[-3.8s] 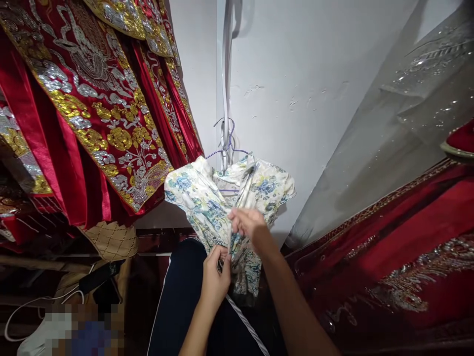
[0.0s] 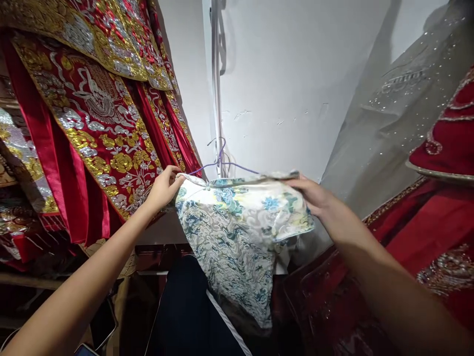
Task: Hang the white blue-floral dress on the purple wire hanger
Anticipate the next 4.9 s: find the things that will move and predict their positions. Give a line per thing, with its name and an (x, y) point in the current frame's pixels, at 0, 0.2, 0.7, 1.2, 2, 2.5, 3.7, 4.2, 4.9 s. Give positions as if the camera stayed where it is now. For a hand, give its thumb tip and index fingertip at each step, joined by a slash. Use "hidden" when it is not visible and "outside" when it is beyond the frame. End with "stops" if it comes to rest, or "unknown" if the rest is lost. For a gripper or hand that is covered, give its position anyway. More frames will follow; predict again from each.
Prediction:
white blue-floral dress: (237, 235) (239, 236) (223, 295) (212, 257) (225, 238) (214, 227) (222, 228) (217, 227) (221, 224)
purple wire hanger: (226, 172) (223, 173) (193, 215) (172, 221) (211, 186) (205, 184) stops
left hand: (184, 178)/(183, 176) (183, 177)/(181, 178) (207, 209)/(211, 208) (177, 202)/(175, 187) (198, 201)/(190, 192) (201, 212)/(200, 206) (219, 272)/(228, 271) (219, 278)/(224, 282) (205, 181)/(207, 181)
right hand: (274, 187)/(268, 190) (270, 182)/(263, 171) (209, 272)/(210, 265) (241, 212)/(242, 219) (272, 192)/(269, 187) (218, 226)/(221, 239) (220, 265)/(221, 278) (221, 186)/(219, 192) (225, 199)/(223, 208)

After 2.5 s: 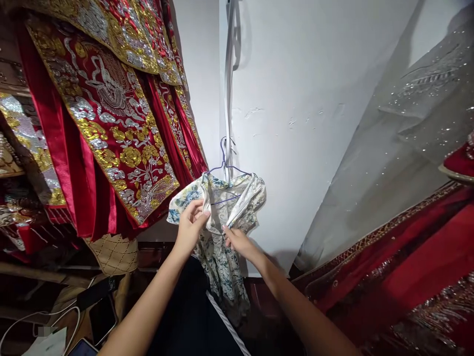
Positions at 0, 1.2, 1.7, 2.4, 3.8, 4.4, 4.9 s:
white blue-floral dress: (221, 227) (229, 229) (225, 228) (232, 225) (241, 278) (219, 258) (223, 252)
left hand: (210, 212)/(208, 206) (227, 275)/(235, 274) (226, 282)/(231, 285) (217, 180)/(218, 180) (222, 279)/(220, 285) (184, 249)/(176, 249) (166, 216)/(171, 214)
right hand: (224, 227)/(227, 240) (228, 268)/(229, 281) (232, 186)/(229, 192) (235, 200)/(233, 209) (237, 241)/(233, 241) (243, 215)/(239, 218) (251, 216)/(242, 214)

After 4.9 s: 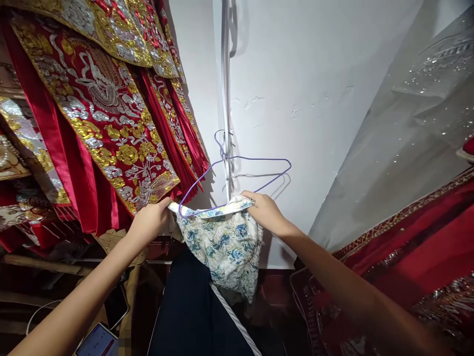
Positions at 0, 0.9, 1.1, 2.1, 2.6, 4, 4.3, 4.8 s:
white blue-floral dress: (224, 244) (223, 238) (233, 230) (240, 229) (225, 250) (219, 217) (215, 222) (219, 226)
purple wire hanger: (233, 178) (235, 177) (230, 169) (226, 168) (174, 186) (213, 175) stops
left hand: (167, 211)/(173, 208) (186, 185)/(196, 177) (185, 183)/(194, 176) (184, 185)/(190, 182) (186, 183)/(187, 185) unknown
right hand: (251, 209)/(242, 207) (255, 208)/(253, 177) (275, 188)/(282, 161) (311, 175)/(278, 178) (238, 242)/(220, 203) (231, 244)/(228, 241) (230, 240)/(227, 247) (236, 247)/(241, 263)

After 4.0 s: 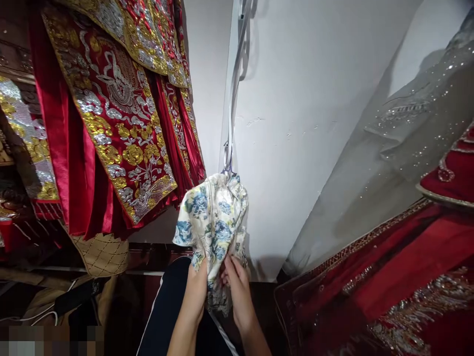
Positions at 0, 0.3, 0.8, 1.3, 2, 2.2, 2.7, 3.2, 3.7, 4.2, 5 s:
white blue-floral dress: (216, 225) (214, 231) (216, 235) (225, 223) (227, 226) (230, 228) (219, 226) (240, 258) (231, 293) (209, 255) (254, 255)
right hand: (229, 254)/(224, 251) (230, 250)/(225, 257) (235, 257)/(238, 274) (225, 256)/(222, 272) (234, 191)/(231, 202) (237, 192)/(236, 204) (232, 236)/(233, 250) (244, 251)/(241, 264) (233, 274)/(230, 267) (232, 208)/(226, 206) (261, 214)/(260, 219)

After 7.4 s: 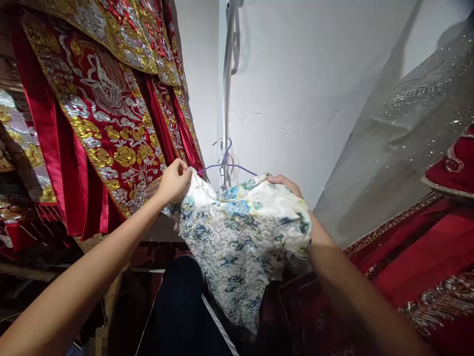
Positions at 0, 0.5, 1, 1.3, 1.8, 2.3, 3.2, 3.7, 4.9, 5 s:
white blue-floral dress: (238, 237) (232, 299) (206, 262) (221, 241) (226, 236) (221, 234) (229, 226) (226, 228) (222, 228) (225, 231)
purple wire hanger: (227, 175) (205, 215) (177, 221) (204, 178) (217, 179) (221, 174) stops
left hand: (189, 170)/(188, 170) (211, 199)/(216, 191) (171, 206)/(179, 196) (180, 191)/(172, 169) (194, 201)/(182, 186) (204, 220)/(208, 205) (218, 267)/(222, 266) (223, 273)/(225, 273) (235, 271)/(236, 268) (228, 237)/(230, 223)

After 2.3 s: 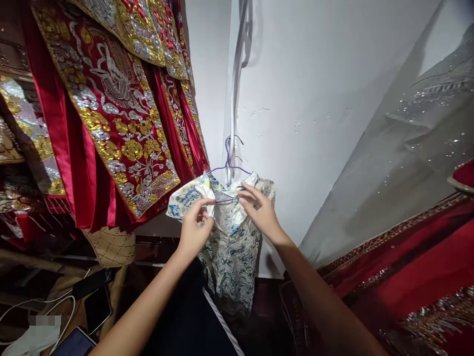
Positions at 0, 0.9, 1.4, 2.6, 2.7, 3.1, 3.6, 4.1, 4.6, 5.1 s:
white blue-floral dress: (228, 232) (235, 224) (232, 227) (228, 226) (232, 229) (236, 235) (225, 220) (209, 221) (241, 256) (241, 291)
left hand: (211, 218)/(214, 203) (224, 266)/(227, 265) (229, 272)/(231, 272) (242, 270)/(243, 267) (235, 235)/(237, 222) (230, 187)/(232, 189) (215, 191)/(215, 192) (157, 192)/(160, 193) (222, 230)/(225, 236) (238, 272)/(243, 263)
right hand: (242, 202)/(242, 187) (222, 257)/(224, 263) (229, 254)/(227, 251) (246, 179)/(246, 179) (246, 182)/(245, 184) (234, 193)/(237, 198) (219, 197)/(220, 206) (225, 240)/(226, 252) (253, 252)/(241, 258) (239, 251)/(236, 256)

